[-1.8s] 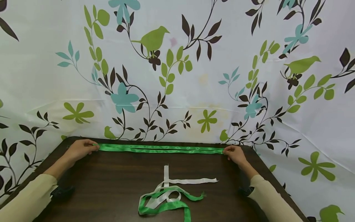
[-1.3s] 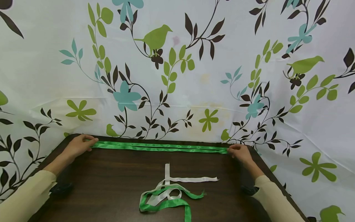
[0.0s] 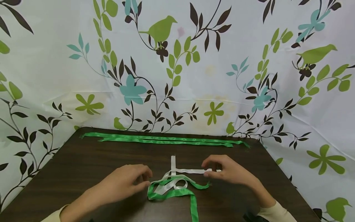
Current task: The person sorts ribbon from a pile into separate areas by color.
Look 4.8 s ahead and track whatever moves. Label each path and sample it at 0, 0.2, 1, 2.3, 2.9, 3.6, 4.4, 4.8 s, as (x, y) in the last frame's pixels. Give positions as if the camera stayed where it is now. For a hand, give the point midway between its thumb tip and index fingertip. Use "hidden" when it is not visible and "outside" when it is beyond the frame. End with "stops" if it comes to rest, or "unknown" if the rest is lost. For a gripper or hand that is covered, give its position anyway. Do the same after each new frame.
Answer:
green satin ribbon: (161, 197) (161, 197) (165, 194) (165, 189) (165, 181) (161, 164) (160, 148) (159, 147)
left hand: (148, 185) (150, 194) (155, 201) (158, 194) (150, 183) (136, 161) (126, 145) (123, 145)
right hand: (203, 174) (195, 185) (180, 198) (170, 200) (180, 188) (191, 177) (206, 159) (215, 152)

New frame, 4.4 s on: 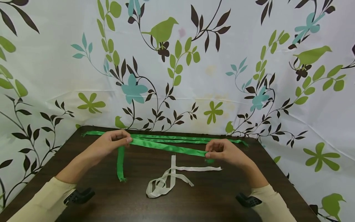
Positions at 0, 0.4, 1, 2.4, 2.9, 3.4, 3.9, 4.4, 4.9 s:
green satin ribbon: (161, 146) (160, 145) (162, 147) (169, 142) (170, 146) stops
left hand: (127, 142) (125, 143) (118, 145) (110, 141) (112, 141) (112, 142) (112, 140) (111, 138) (118, 135)
right hand: (206, 156) (214, 150) (219, 148) (231, 144) (229, 145) (230, 145) (230, 145) (231, 142) (222, 132)

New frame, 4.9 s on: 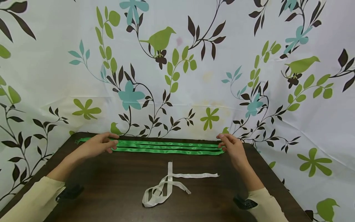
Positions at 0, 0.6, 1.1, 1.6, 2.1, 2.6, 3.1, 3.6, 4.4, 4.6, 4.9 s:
white satin ribbon: (156, 188) (156, 188) (156, 188) (157, 187) (159, 186) (161, 186) (165, 189) (168, 189) (167, 179) (168, 177) (172, 172)
left hand: (114, 141) (130, 152) (135, 160) (138, 166) (142, 172) (155, 182) (165, 191) (165, 193) (157, 187) (157, 186) (155, 187)
right hand: (219, 137) (186, 169) (184, 179) (185, 179) (184, 175) (177, 183) (173, 189) (178, 186) (192, 168) (194, 163) (201, 155)

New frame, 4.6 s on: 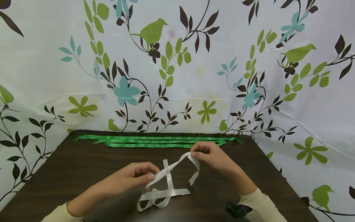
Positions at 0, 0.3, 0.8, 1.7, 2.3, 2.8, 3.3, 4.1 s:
white satin ribbon: (165, 171) (169, 166) (171, 155) (168, 140) (170, 144) (179, 149) (186, 155) (200, 154)
left hand: (153, 180) (151, 181) (142, 168) (116, 144) (114, 144) (117, 150) (120, 157) (137, 160)
right hand: (190, 157) (197, 149) (208, 142) (220, 140) (226, 145) (239, 151) (251, 154) (264, 151)

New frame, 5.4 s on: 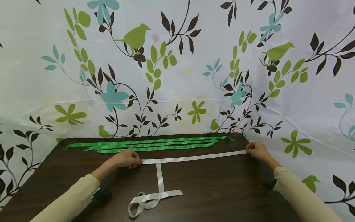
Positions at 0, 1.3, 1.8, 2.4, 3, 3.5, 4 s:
white satin ribbon: (194, 158) (179, 161) stops
white satin ribbon: (141, 204) (141, 204) (141, 204) (141, 205) (142, 207) (146, 204) (145, 190)
left hand: (137, 166) (121, 169) (138, 182) (144, 201) (144, 207) (146, 206) (137, 198)
right hand: (247, 152) (224, 155) (199, 167) (171, 184) (155, 198) (159, 196) (179, 170)

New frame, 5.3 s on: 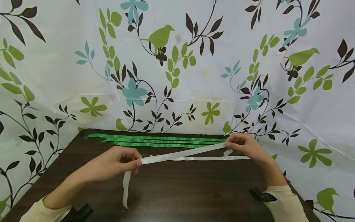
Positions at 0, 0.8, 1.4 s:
white satin ribbon: (164, 157) (172, 156) hidden
left hand: (138, 167) (131, 160) unknown
right hand: (227, 147) (237, 152) unknown

